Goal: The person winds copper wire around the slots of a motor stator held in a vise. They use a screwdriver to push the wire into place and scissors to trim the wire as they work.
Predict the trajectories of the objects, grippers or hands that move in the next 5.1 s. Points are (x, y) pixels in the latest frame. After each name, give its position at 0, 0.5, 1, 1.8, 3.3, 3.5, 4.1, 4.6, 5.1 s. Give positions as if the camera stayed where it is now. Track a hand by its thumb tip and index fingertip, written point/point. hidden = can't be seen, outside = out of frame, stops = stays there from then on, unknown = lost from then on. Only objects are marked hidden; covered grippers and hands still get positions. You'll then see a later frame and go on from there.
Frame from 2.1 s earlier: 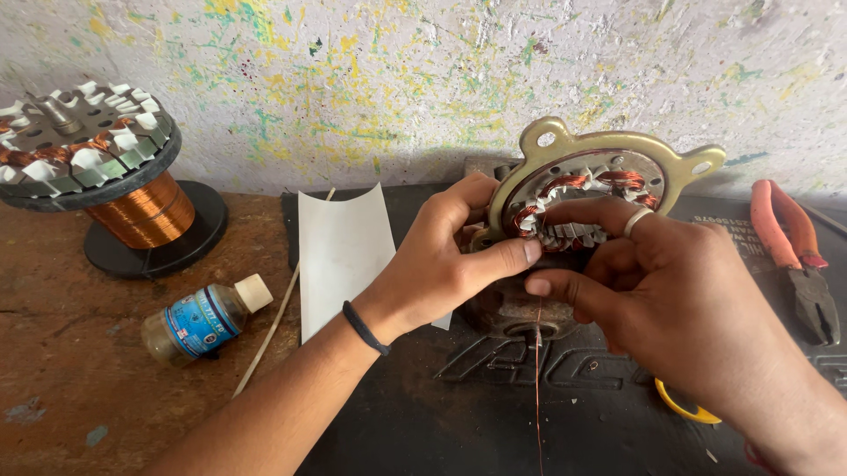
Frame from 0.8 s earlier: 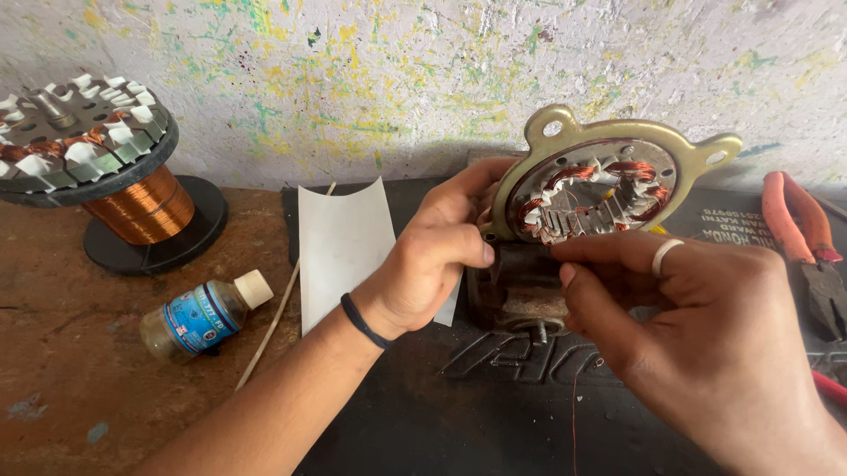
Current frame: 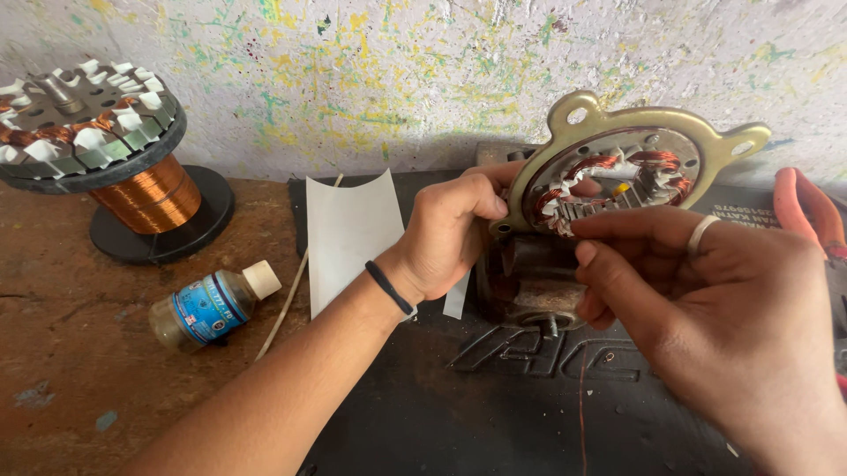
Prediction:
loose strand of copper wire: (584, 360) (563, 360) (595, 365) (594, 355) (610, 355) (612, 354) (606, 360) (603, 356) (583, 350)
left hand: (493, 203)/(570, 187) (482, 203)/(550, 182) (483, 210)/(540, 169) (488, 222)/(551, 190) (540, 237)/(556, 209) (562, 244)/(563, 209) (551, 240)/(557, 209) (560, 237)/(555, 209) (563, 230)/(551, 222)
right hand: (590, 252)/(585, 227) (563, 276)/(580, 248) (583, 255)/(586, 253) (578, 273)/(592, 221) (573, 267)/(580, 226) (578, 268)/(588, 228) (573, 270)/(594, 217) (574, 273)/(583, 235) (581, 286)/(583, 243)

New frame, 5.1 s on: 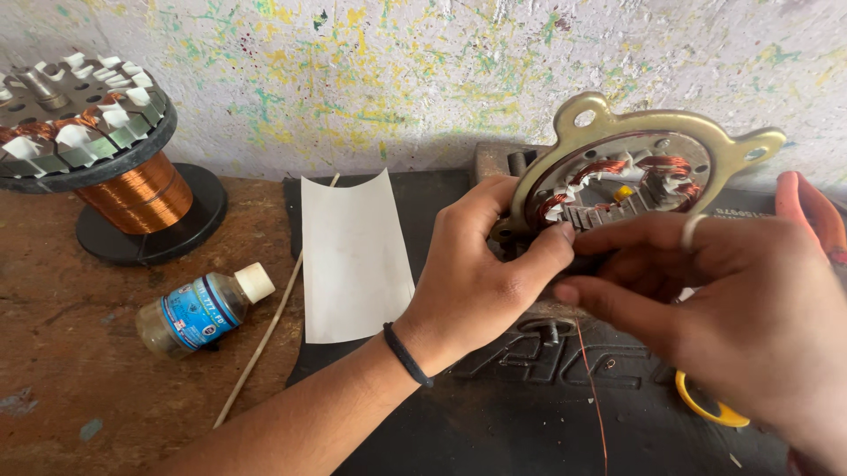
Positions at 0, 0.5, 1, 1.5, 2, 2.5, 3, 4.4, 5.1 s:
motor stator with brass-colored flange: (619, 182) (620, 182) (609, 188) (600, 189) (613, 187) (613, 187) (614, 184) (599, 193) (601, 196)
loose strand of copper wire: (585, 357) (580, 359) (579, 361) (570, 357) (583, 360) (554, 381) (553, 355) (562, 346) (547, 348)
left hand: (565, 234)/(553, 225) (571, 243)/(553, 223) (567, 247)/(547, 213) (542, 294)/(455, 327) (584, 321)/(531, 364) (573, 346)/(533, 370) (550, 394)/(503, 423) (561, 245)/(544, 210) (553, 248)/(542, 223)
right hand: (582, 290)/(585, 246) (598, 250)/(606, 206) (580, 255)/(590, 239) (563, 248)/(562, 219) (561, 243)/(569, 225) (562, 248)/(574, 216) (561, 249)/(579, 212) (664, 211)/(710, 67) (573, 249)/(578, 190)

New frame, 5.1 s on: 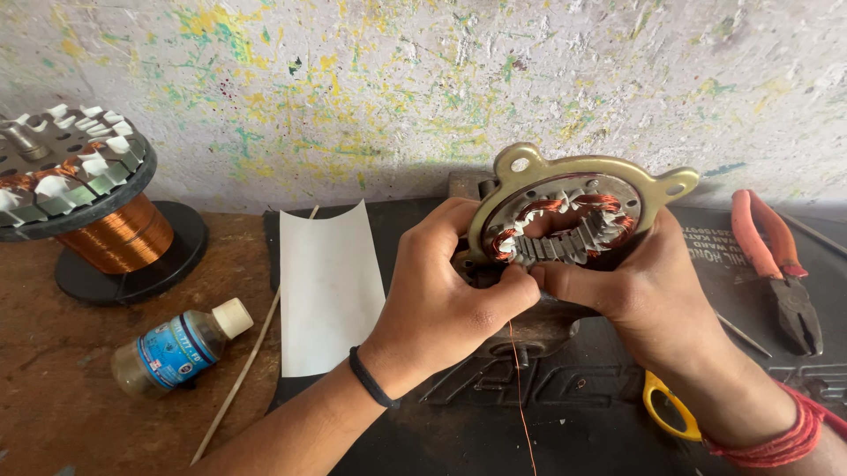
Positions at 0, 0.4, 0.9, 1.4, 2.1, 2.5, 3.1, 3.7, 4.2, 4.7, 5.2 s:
loose strand of copper wire: (517, 370) (513, 368) (518, 371) (514, 372) (525, 372) (516, 371) (523, 398) (521, 371) (528, 394) (523, 393) (576, 352)
left hand: (519, 273)/(509, 249) (520, 272)/(502, 205) (529, 276)/(506, 228) (519, 273)/(502, 228) (512, 275)/(509, 231) (512, 277)/(509, 236) (514, 269)/(515, 238) (514, 270)/(524, 229) (517, 268)/(510, 241) stops
right hand: (539, 273)/(542, 216) (552, 275)/(544, 207) (552, 275)/(541, 220) (539, 279)/(534, 218) (537, 278)/(538, 199) (541, 277)/(544, 208) (712, 225)/(712, 230) (533, 416)/(523, 404) (556, 352)/(520, 328) (531, 335)/(503, 314) (592, 329)/(572, 316)

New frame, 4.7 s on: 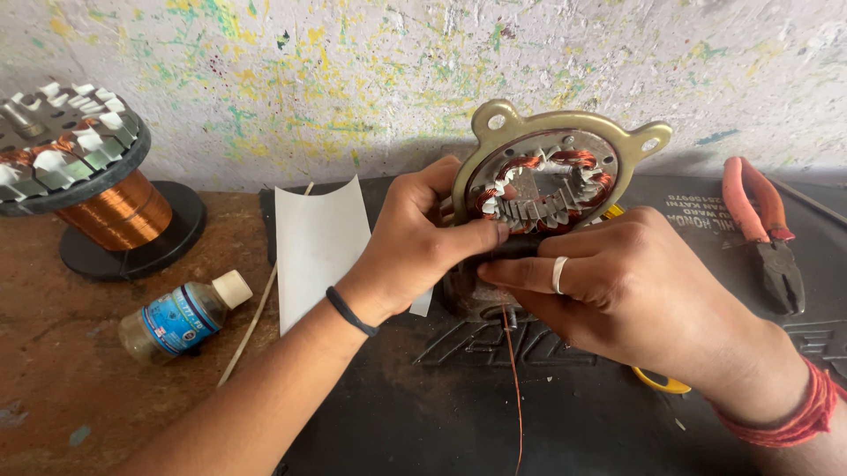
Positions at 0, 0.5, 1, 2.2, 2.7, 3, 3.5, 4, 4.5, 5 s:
motor stator with brass-colored flange: (543, 181) (544, 183) (543, 181) (551, 181) (557, 182) (554, 182) (557, 182) stops
loose strand of copper wire: (512, 354) (565, 317) (549, 308) (557, 310) (556, 336) (523, 344) (526, 339) (497, 334) (524, 353) (509, 342)
left hand: (502, 229)/(497, 210) (506, 235)/(501, 211) (507, 237)/(500, 212) (519, 233)/(510, 201) (519, 235)/(512, 194) (516, 234)/(510, 198) (518, 238)/(516, 183) (517, 242)/(519, 187) (514, 243)/(516, 197) (511, 240)/(514, 194)
right hand: (520, 299)/(491, 279) (580, 293)/(561, 282) (567, 203)/(572, 186) (546, 218)/(557, 199) (579, 305)/(587, 303) (554, 251)/(556, 230) (534, 269)/(533, 203) (513, 298)/(513, 194) (526, 282)/(540, 245) (524, 281)/(522, 244)

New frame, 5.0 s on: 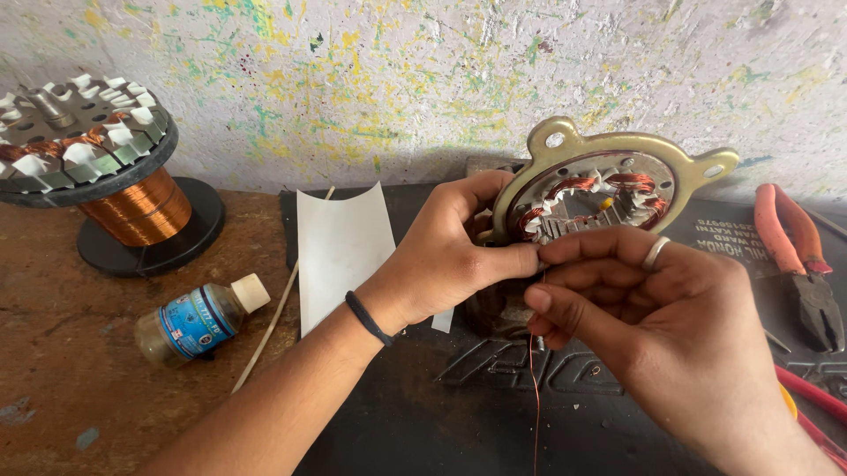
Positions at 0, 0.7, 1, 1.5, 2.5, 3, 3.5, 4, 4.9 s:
motor stator with brass-colored flange: (594, 201) (594, 203) (595, 203) (592, 203) (586, 206) stops
loose strand of copper wire: (532, 364) (531, 363) (520, 362) (522, 360) (499, 359) (502, 358) (499, 358) (504, 358) (467, 353)
left hand: (539, 258)/(543, 211) (541, 251)/(534, 221) (546, 256)/(536, 226) (558, 247)/(541, 218) (536, 264)/(517, 225) (538, 256)/(518, 233) (533, 259)/(521, 226) (541, 266)/(509, 216) (471, 390)/(418, 407)
right hand: (550, 301)/(549, 262) (542, 320)/(533, 298) (675, 246)/(714, 249) (567, 270)/(575, 186) (563, 265)/(564, 202) (570, 266)/(558, 210) (559, 260)/(557, 211) stops

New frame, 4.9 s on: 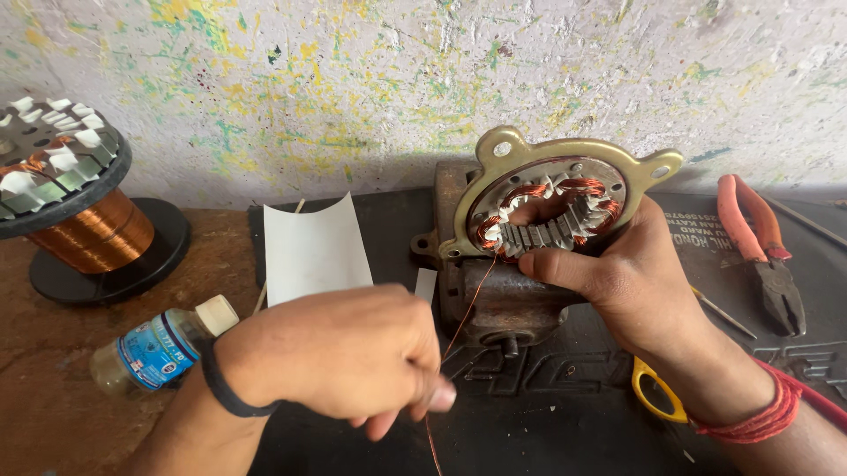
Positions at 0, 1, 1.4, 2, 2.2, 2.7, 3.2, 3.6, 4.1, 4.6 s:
motor stator with brass-colored flange: (547, 205) (547, 207) (543, 206) (527, 200) (537, 203) (545, 205) stops
loose strand of copper wire: (442, 360) (479, 367) (477, 367) (469, 367) (475, 367) (480, 367) (476, 369) (482, 357) (576, 335) (635, 361)
left hand: (446, 398)/(395, 418) (504, 259)/(490, 197) (505, 261)/(483, 192) (496, 247)/(499, 199) (499, 251)/(496, 213) (514, 256)/(504, 218) (514, 258)/(501, 186) (512, 259)/(504, 193) (513, 259)/(510, 198) (516, 257)/(512, 201)
right hand: (527, 264)/(526, 219) (538, 260)/(529, 207) (537, 261)/(526, 211) (523, 252)/(517, 184) (529, 258)/(541, 181) (532, 255)/(524, 202) (577, 270)/(579, 241) (497, 346)/(488, 324) (551, 436)/(579, 432) (566, 307)/(560, 286)

